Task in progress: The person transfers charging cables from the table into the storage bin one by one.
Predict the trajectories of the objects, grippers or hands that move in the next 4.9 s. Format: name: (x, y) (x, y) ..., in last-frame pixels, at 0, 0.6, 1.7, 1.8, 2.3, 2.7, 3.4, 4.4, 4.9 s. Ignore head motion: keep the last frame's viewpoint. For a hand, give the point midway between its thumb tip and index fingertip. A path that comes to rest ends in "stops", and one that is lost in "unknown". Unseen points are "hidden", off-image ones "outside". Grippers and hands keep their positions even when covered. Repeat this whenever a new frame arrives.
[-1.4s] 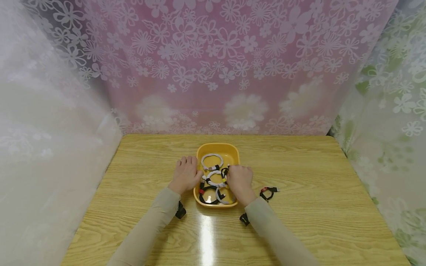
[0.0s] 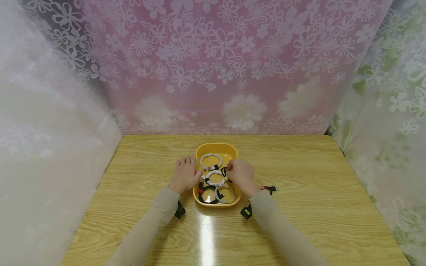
right hand: (233, 171) (236, 168) (262, 172) (264, 173) (269, 182) (270, 185) (270, 187) (271, 188) (269, 184)

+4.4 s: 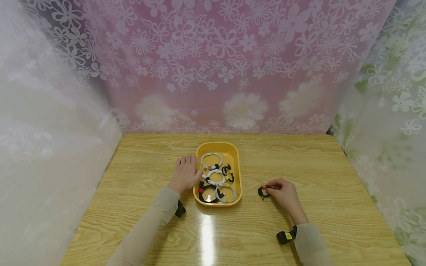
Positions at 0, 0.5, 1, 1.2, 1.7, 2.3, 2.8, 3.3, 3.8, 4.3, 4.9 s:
coiled black cable with red plug: (264, 191) (263, 188) (259, 183) (257, 180) (251, 172) (244, 162) (233, 155) (225, 152) (224, 155) (223, 158) (222, 159)
right hand: (271, 187) (269, 184) (266, 179) (265, 176) (259, 168) (251, 158) (241, 151) (233, 149) (231, 151) (231, 154) (231, 156)

